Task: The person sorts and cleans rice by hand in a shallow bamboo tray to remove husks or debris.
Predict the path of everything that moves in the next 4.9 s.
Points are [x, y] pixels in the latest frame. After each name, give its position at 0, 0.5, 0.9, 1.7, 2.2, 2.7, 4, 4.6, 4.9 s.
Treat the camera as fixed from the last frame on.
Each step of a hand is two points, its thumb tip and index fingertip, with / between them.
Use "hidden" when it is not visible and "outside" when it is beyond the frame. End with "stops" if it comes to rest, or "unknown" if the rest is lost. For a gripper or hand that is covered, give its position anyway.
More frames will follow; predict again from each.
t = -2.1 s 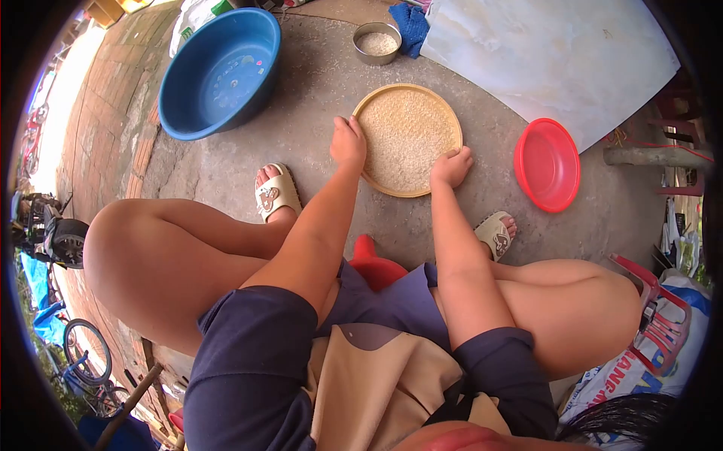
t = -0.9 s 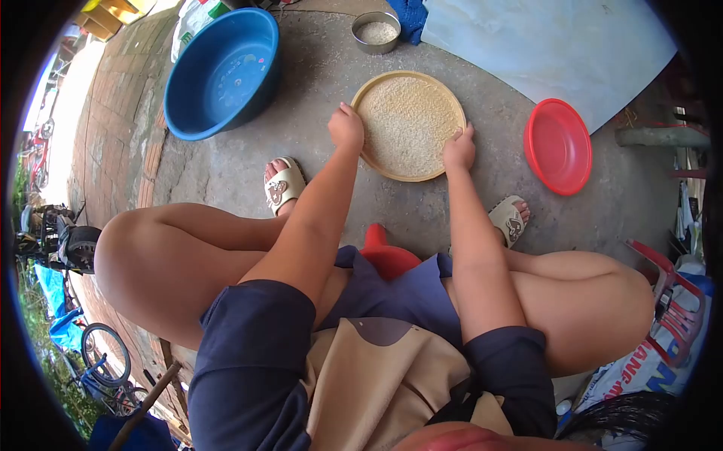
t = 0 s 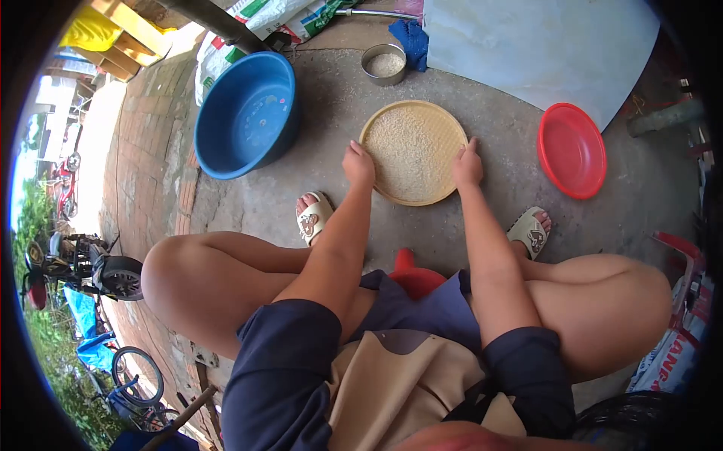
round bamboo tray of rice: [413, 152] [397, 153] [398, 157] [388, 156] [398, 152] [437, 149] [415, 150] [421, 156] [420, 156]
left hand: [353, 141]/[355, 147] [342, 141]/[342, 152] [352, 144]/[345, 155] [347, 151]/[338, 160] [352, 149]/[346, 155] [407, 146]/[385, 143] [369, 145]/[363, 150] [376, 153]/[371, 155] [400, 152]/[394, 133]
right hand: [462, 146]/[477, 138] [445, 147]/[457, 139] [446, 152]/[451, 158] [421, 156]/[444, 142] [425, 157]/[456, 142] [471, 151]/[491, 158] [450, 151]/[471, 149] [468, 159]/[476, 155] [468, 162]/[474, 156]

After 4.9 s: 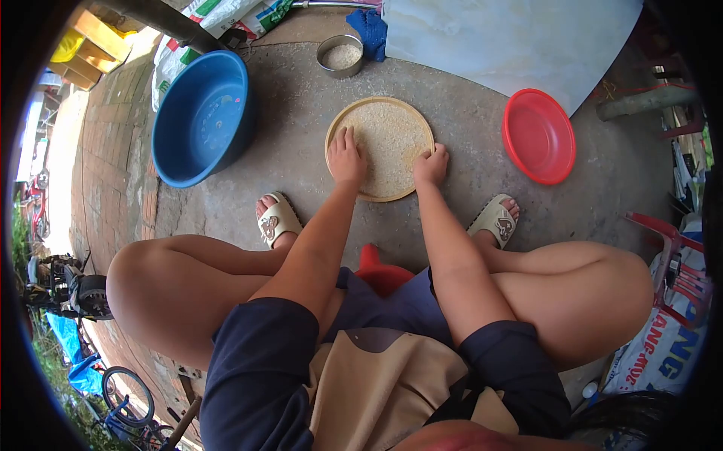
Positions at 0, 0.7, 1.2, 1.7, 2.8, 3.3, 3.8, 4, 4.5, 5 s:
left hand: [357, 146]/[350, 127] [382, 158]/[382, 157] [411, 140]/[412, 132] [399, 143]/[387, 121] [408, 173]/[413, 163] [405, 136]/[406, 132] [377, 136]/[370, 118] stops
right hand: [430, 152]/[436, 146] [428, 153]/[434, 148] [419, 123]/[403, 119] [445, 146]/[440, 145] [443, 142]/[437, 149] [413, 131]/[402, 128] [408, 142]/[408, 144] [402, 131]/[404, 138] [364, 39]/[351, 43] [394, 117]/[396, 118]

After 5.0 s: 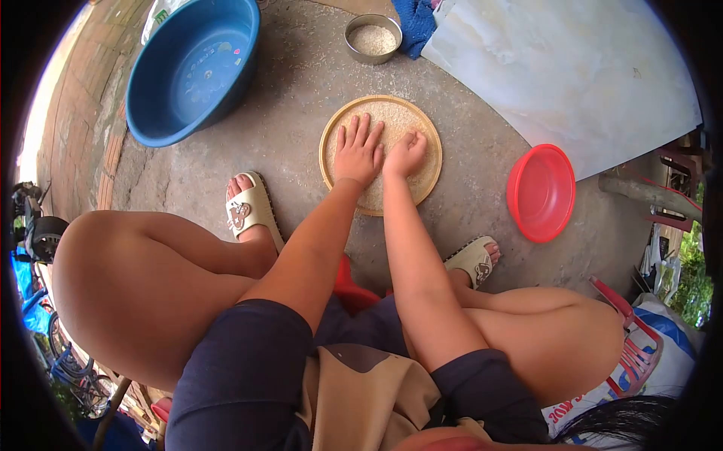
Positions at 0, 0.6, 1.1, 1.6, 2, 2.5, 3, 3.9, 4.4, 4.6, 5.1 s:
left hand: [381, 145]/[381, 122] [361, 124]/[376, 127] [336, 128]/[350, 128] [333, 132]/[351, 131] [343, 134]/[361, 133] [367, 136]/[384, 140] [342, 137]/[357, 139] [315, 20]/[314, 35] [383, 13]/[372, 13] [365, 68]/[357, 56] [375, 146]/[378, 134]
right hand: [412, 129]/[411, 129] [373, 162]/[373, 161] [385, 146]/[393, 139] [381, 189]/[398, 180] [376, 212]/[385, 199] [373, 160]/[378, 159] [355, 204]/[352, 184] [409, 156]/[429, 145] [403, 156]/[424, 144] stops

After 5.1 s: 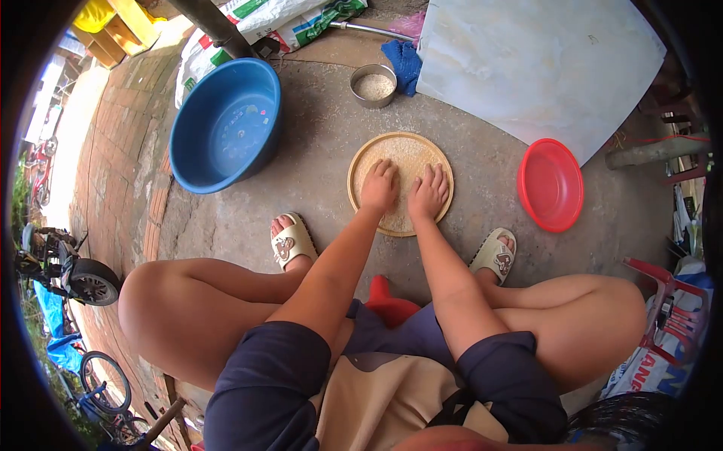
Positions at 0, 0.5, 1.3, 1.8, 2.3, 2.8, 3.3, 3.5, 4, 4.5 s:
left hand: [392, 174]/[393, 164] [376, 154]/[377, 150] [401, 165]/[392, 146] [422, 169]/[426, 159] [391, 155]/[391, 152] [410, 153]/[408, 148] [418, 193]/[423, 183] [404, 180]/[403, 177] [414, 176]/[413, 164] [407, 188]/[405, 183]
right hand: [419, 179]/[431, 166] [434, 162]/[424, 162] [438, 171]/[428, 174] [439, 170]/[429, 173] [438, 170]/[426, 171] [439, 171]/[429, 169] [439, 170]/[429, 172] [439, 171]/[427, 170] [435, 165]/[422, 162] [441, 172]/[432, 168]

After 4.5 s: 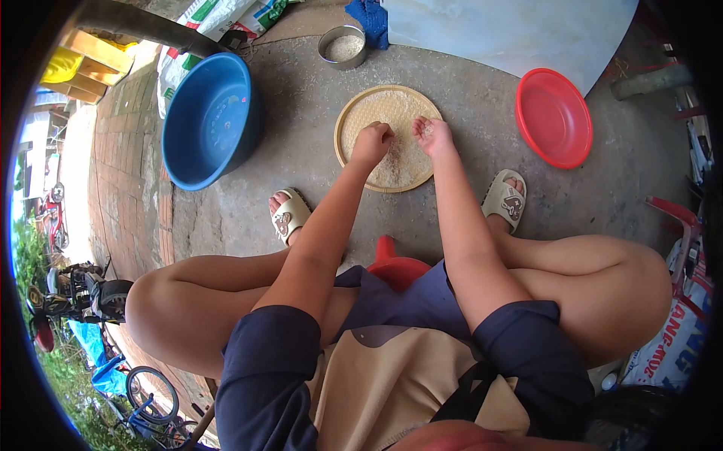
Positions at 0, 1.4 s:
left hand: [394, 141]/[391, 137] [405, 100]/[405, 96]

